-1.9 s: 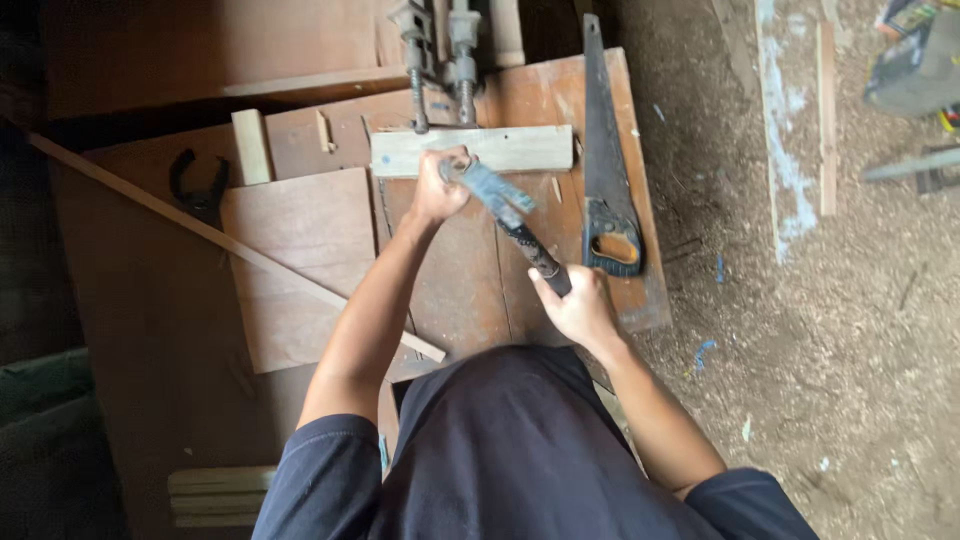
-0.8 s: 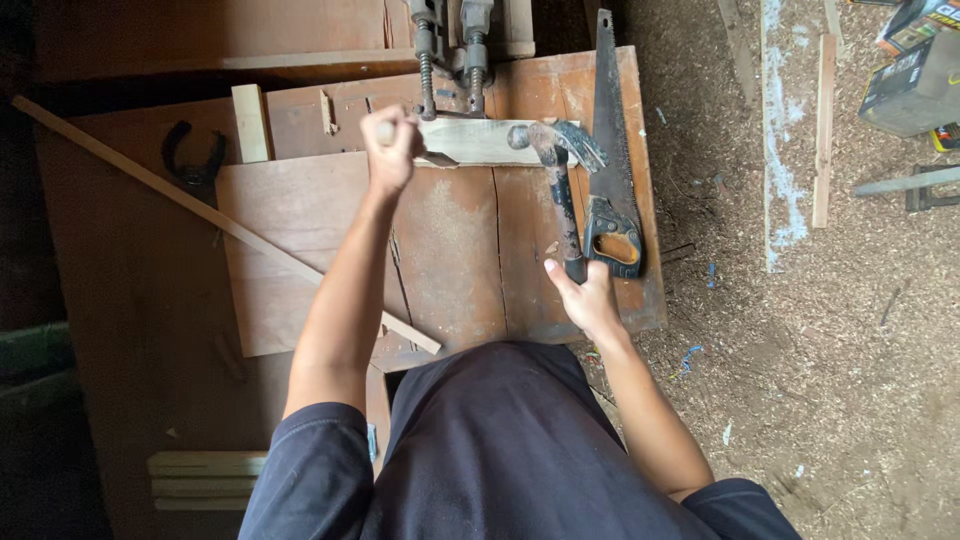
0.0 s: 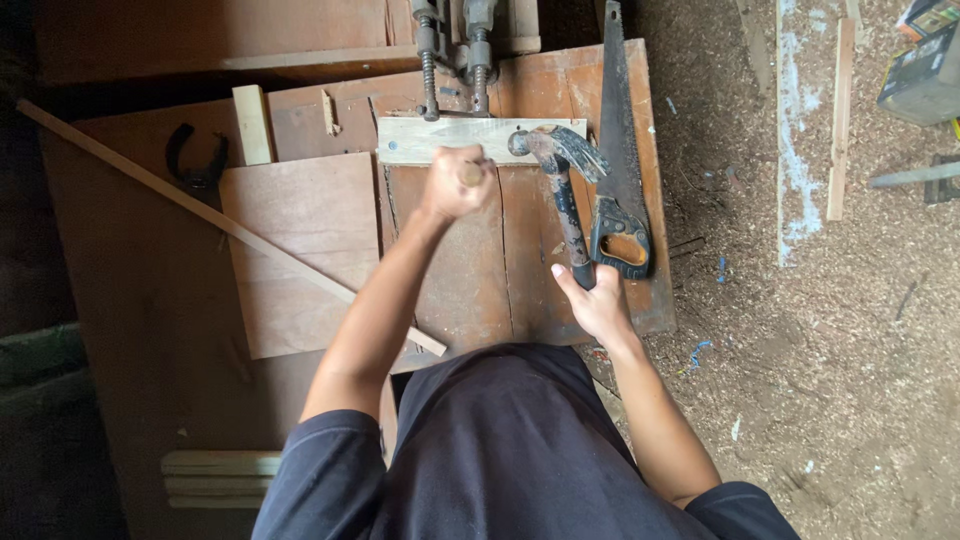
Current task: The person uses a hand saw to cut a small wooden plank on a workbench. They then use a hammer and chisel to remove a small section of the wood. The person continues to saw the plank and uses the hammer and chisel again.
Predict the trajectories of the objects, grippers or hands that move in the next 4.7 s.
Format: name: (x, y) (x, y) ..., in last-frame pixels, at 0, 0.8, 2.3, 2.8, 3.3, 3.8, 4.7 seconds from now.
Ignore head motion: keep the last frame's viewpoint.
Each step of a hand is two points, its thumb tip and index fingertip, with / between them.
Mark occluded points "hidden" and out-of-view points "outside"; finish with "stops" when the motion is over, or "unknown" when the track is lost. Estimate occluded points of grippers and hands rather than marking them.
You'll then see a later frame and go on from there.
claw hammer with black grip: (566, 199) (577, 195) (551, 233) (497, 217) (526, 229) (518, 218) (511, 239)
chisel with wooden handle: (468, 170) (447, 161) (440, 161) (436, 163) (444, 161) (443, 157) (438, 166)
left hand: (491, 171)/(481, 184) (465, 156)/(449, 171) (462, 156)/(444, 169) (465, 157)/(446, 171) (469, 166)/(451, 170) (469, 154)/(447, 164) (469, 156)/(446, 173)
right hand: (557, 269)/(573, 294) (571, 265)/(588, 288) (546, 261)/(550, 247) (525, 271)/(540, 280) (535, 262)/(541, 267) stops

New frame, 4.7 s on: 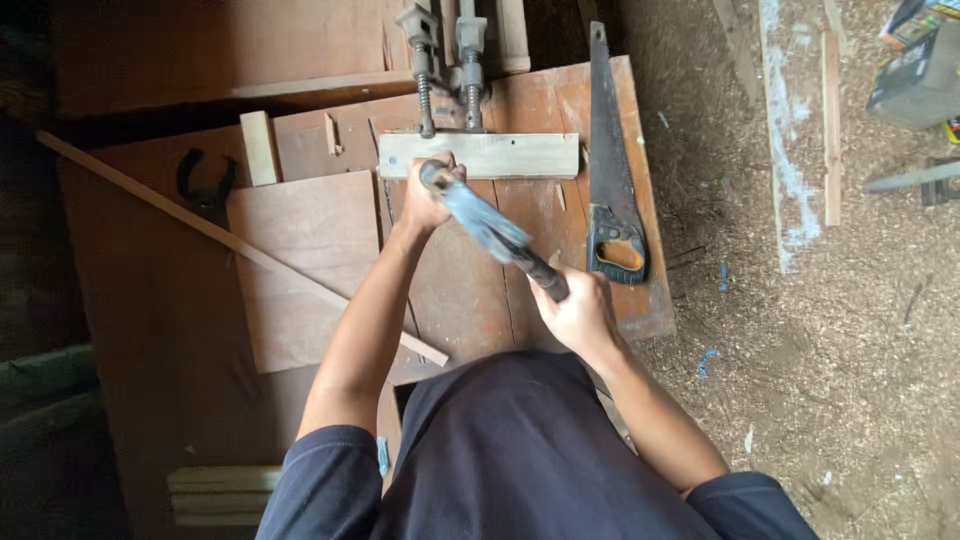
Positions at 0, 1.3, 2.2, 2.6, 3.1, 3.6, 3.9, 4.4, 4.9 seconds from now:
claw hammer with black grip: (510, 246) (548, 198) (546, 136) (546, 134) (543, 134) (541, 185) (548, 198) (532, 147) (533, 158)
chisel with wooden handle: (437, 175) (392, 174) (488, 228) (476, 226) (398, 212) (392, 235) (390, 231) (401, 215) (395, 217)
left hand: (467, 165)/(445, 183) (402, 157)/(400, 177) (525, 269)/(514, 267) (509, 252)/(500, 259) (405, 203)/(403, 225) (324, 226)/(338, 240) (322, 224)/(338, 239) (387, 200)/(391, 212) (364, 204)/(374, 218)
right hand: (533, 271)/(543, 278) (549, 249)/(558, 264) (547, 183)/(554, 188) (548, 183)/(555, 188) (547, 183)/(551, 190) (541, 228)/(552, 241) (550, 243)/(563, 258) (544, 188)/(556, 189) (555, 199)/(566, 196)

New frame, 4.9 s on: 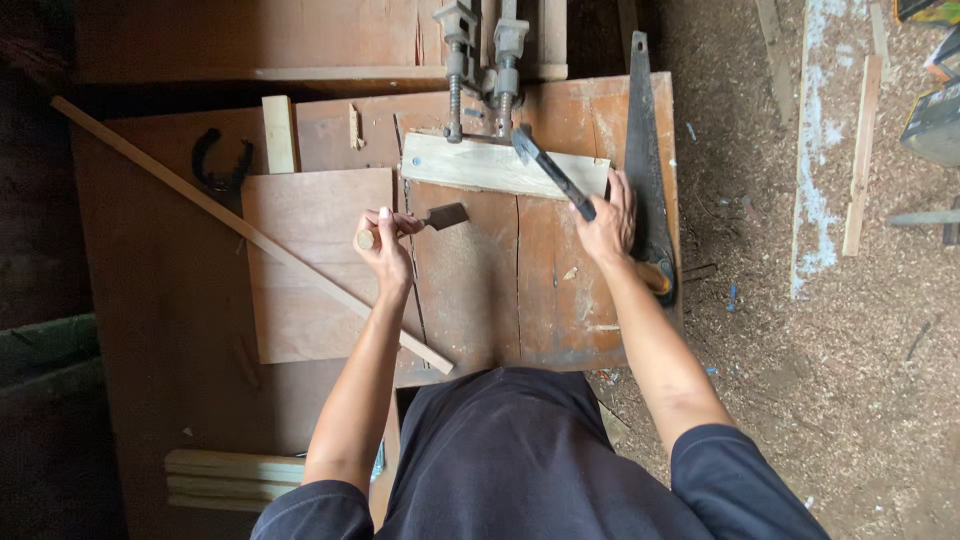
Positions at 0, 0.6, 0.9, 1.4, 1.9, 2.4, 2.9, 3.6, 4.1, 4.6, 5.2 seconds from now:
claw hammer with black grip: (554, 171) (557, 161) (566, 225) (622, 283) (603, 284) (589, 228) (587, 214) (606, 249) (613, 241) (612, 251) (618, 253)
chisel with wooden handle: (413, 226) (411, 240) (416, 238) (454, 242) (477, 251) (473, 249) (497, 242) (540, 220) (532, 224) (520, 215) (526, 233)
small pale wooden plank with holes: (506, 168) (504, 174) (510, 207) (555, 247) (579, 216) (570, 165) (543, 141) stops
left hand: (383, 212)/(391, 226) (388, 212)/(391, 235) (405, 210)/(406, 234) (466, 217)/(457, 243) (489, 257)/(486, 256) (490, 251)/(483, 256) (531, 228)/(505, 244) (587, 273)/(552, 262) (571, 274)/(545, 270) (558, 269)/(529, 265) (560, 293)/(526, 285)
right hand: (573, 214)/(584, 212) (568, 217)/(582, 198) (571, 275)/(586, 260) (586, 317)/(601, 324) (574, 300)/(573, 309) (556, 244)/(567, 261) (566, 241)/(567, 266) (592, 282)/(587, 278) (597, 272)/(591, 280) (598, 286)/(599, 296) (601, 287)/(604, 303)

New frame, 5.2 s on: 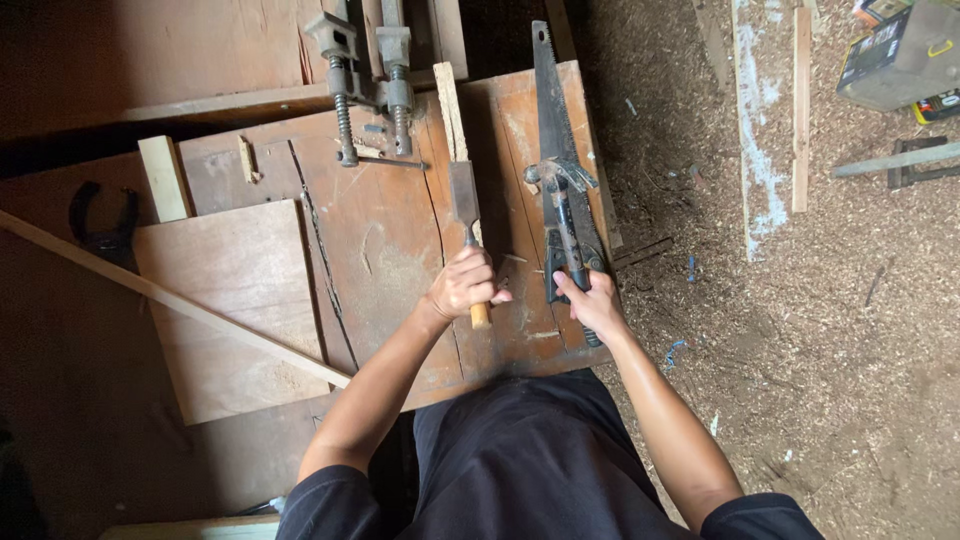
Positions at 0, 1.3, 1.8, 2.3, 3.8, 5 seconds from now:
claw hammer with black grip: (569, 237) (580, 236) (550, 342) (546, 350) (543, 352) (534, 339)
chisel with wooden handle: (470, 237) (461, 221) (450, 205) (448, 209) (444, 210) (438, 211)
small pale wooden plank with holes: (458, 156) (458, 156) (458, 156) (458, 156) (458, 156) (419, 154)
left hand: (514, 294)/(478, 292) (503, 265)/(476, 272) (495, 241)/(471, 251) (494, 239)/(470, 253) (488, 237)/(465, 250) (479, 236)/(456, 253)
right hand: (557, 274)/(562, 289) (572, 286)/(575, 295) (600, 355)/(617, 342) (586, 346)/(611, 326) (580, 349)/(608, 330) (571, 348)/(592, 330)

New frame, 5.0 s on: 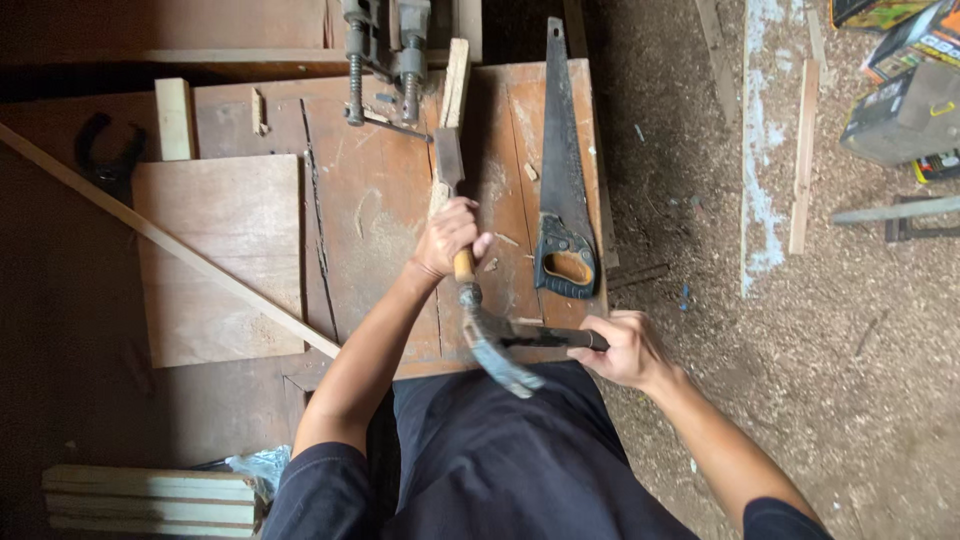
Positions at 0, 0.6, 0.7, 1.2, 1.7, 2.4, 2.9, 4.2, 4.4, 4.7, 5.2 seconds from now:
claw hammer with black grip: (533, 337) (555, 269) (550, 258) (532, 221) (534, 209) (482, 198) stops
chisel with wooden handle: (456, 198) (404, 229) (389, 227) (397, 222) (388, 237) (353, 222) stops
small pale wooden plank with holes: (449, 135) (472, 169) (472, 169) (472, 169) (472, 169) (478, 144) (464, 171) (387, 280) (396, 274) (387, 270) (384, 272)
hand saw with black and orange handle: (562, 171) (562, 171) (562, 171) (562, 171) (562, 171) (613, 160) (566, 157) (304, 354) (313, 349) (305, 350) (329, 353)
left hand: (492, 229)/(467, 242) (395, 230)/(402, 251) (397, 234)/(396, 252) (455, 273)/(432, 254) (434, 298)/(422, 274) (426, 231)/(408, 219) (409, 249)/(400, 235) (420, 318)/(397, 308) (426, 297)/(404, 293) (429, 299)/(402, 293) (420, 296)/(397, 292)
right hand: (568, 348)/(590, 335) (563, 301)/(566, 319) (556, 293)/(561, 304) (539, 265)/(550, 272) (534, 260)/(542, 254) (561, 264)/(568, 259) (542, 300)/(551, 301) (523, 301)/(531, 293) (526, 301)/(533, 291) (506, 306)/(511, 299) (522, 311)/(529, 302)

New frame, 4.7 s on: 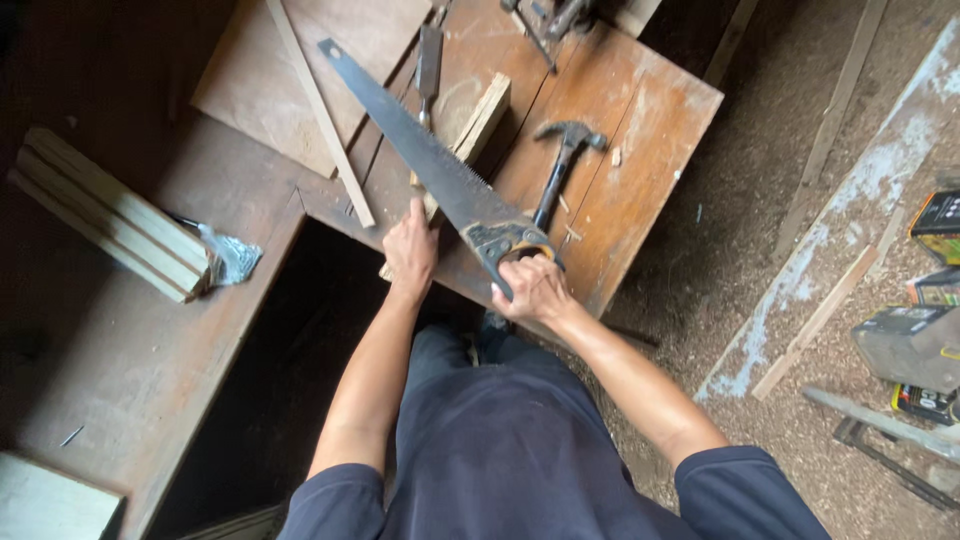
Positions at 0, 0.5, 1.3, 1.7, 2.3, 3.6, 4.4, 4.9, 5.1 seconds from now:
small pale wooden plank with holes: (449, 172) (442, 171) (438, 176) (434, 161) (444, 173) (438, 166) (520, 169) (605, 164) (608, 167)
hand saw with black and orange handle: (446, 172) (452, 186) (488, 208) (495, 194) (517, 139) (466, 165) (598, 189) (659, 229) (655, 243)
left hand: (437, 228)/(420, 205) (430, 219)/(414, 201) (433, 212)/(407, 198) (428, 213)/(405, 201) (437, 220)/(414, 210) (432, 216)/(410, 213) (474, 248)/(462, 219) (517, 252)/(538, 207) (536, 260)/(553, 209)
right hand: (504, 280)/(511, 279) (512, 295)/(523, 292) (551, 319)/(556, 316) (563, 313)/(567, 320) (604, 216)/(597, 240) (530, 266)/(534, 273) (572, 310)/(576, 319) (586, 326)/(582, 336) (581, 329)/(575, 341)

